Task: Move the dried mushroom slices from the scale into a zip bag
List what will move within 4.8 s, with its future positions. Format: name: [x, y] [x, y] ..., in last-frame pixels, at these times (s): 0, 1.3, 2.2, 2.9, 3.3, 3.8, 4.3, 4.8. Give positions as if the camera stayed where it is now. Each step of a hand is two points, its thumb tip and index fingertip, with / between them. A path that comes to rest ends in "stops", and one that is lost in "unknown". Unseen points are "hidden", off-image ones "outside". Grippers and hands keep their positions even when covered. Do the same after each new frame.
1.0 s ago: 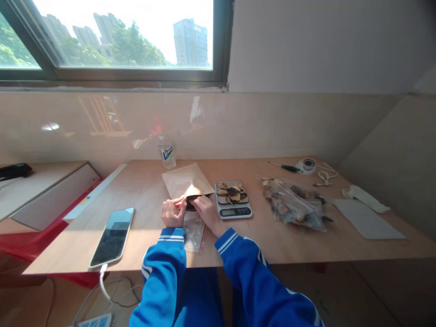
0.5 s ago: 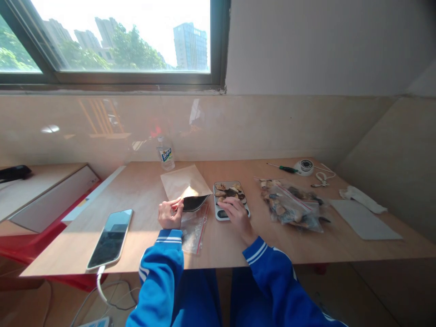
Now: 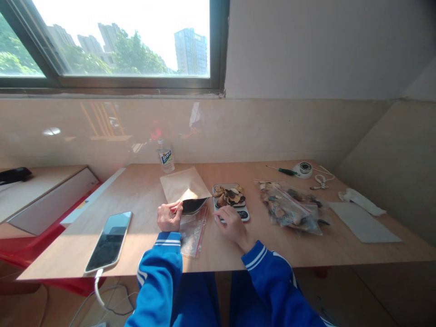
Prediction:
brown paper pouch: [185, 189] [180, 180] stops
clear zip bag with red seal: [193, 235] [194, 227] [198, 205] [199, 208] [198, 209] stops
single dark mushroom slice: hidden hidden [242, 204] [256, 218] [255, 218] [255, 218] hidden hidden
left hand: [181, 203]/[178, 204] [204, 230]/[201, 237] [190, 208]/[192, 217] [196, 215]/[197, 222] [195, 215]/[196, 222] [195, 215]/[196, 224] [197, 214]/[197, 223] [193, 212]/[195, 220]
right hand: [218, 216]/[212, 216] [217, 234]/[214, 237] [242, 207]/[240, 201] [260, 220]/[259, 208] [261, 221]/[254, 215] [263, 220]/[255, 215] [258, 223]/[253, 218] [258, 222]/[252, 218]

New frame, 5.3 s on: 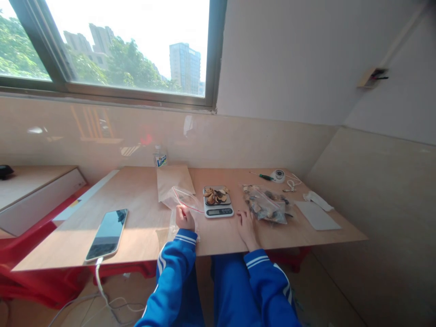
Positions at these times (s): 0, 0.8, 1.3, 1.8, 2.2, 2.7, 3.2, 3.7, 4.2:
pile of dried mushroom slices: [216, 196] [216, 196] [216, 196] [214, 196] [218, 189] [194, 199] [191, 206] stops
right hand: [241, 217]/[236, 215] [242, 216]/[237, 211] [216, 201]/[221, 188] [218, 197]/[218, 191] [217, 188]/[218, 183] [190, 204]/[189, 194] [213, 197]/[220, 190] [223, 188]/[223, 193] [186, 197]/[186, 192]

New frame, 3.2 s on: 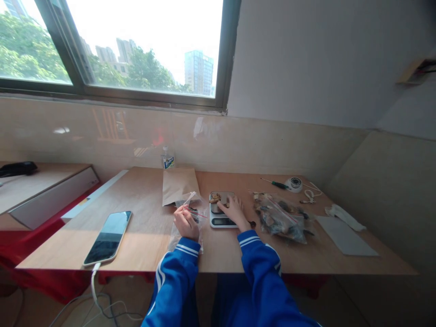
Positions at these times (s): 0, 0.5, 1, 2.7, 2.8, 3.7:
clear zip bag with red seal: [194, 211] [194, 211] [188, 213] hidden hidden [191, 226]
pile of dried mushroom slices: [195, 213] [196, 215] [192, 215] hidden hidden [194, 230]
right hand: [219, 203]/[227, 196] [231, 195]/[231, 200] [190, 203]/[190, 198] [221, 202]/[222, 204] [225, 201]/[225, 203] [211, 206]/[210, 199]

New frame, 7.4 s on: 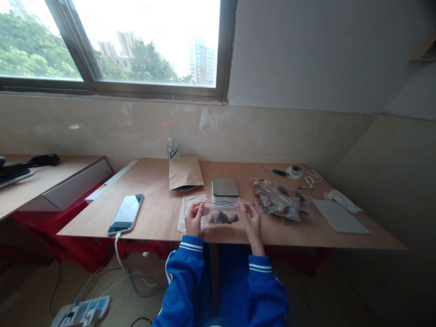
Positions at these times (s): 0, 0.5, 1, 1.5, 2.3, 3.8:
left hand: [203, 205]/[203, 204] [204, 206]/[203, 206] [202, 206]/[201, 205] [204, 206]/[202, 207] [209, 207]/[206, 211] [215, 210]/[212, 210]
right hand: [241, 204]/[239, 204] [241, 204]/[239, 205] [238, 208]/[236, 208] [236, 209]/[233, 207] [233, 208]/[232, 203] [230, 210]/[228, 208]

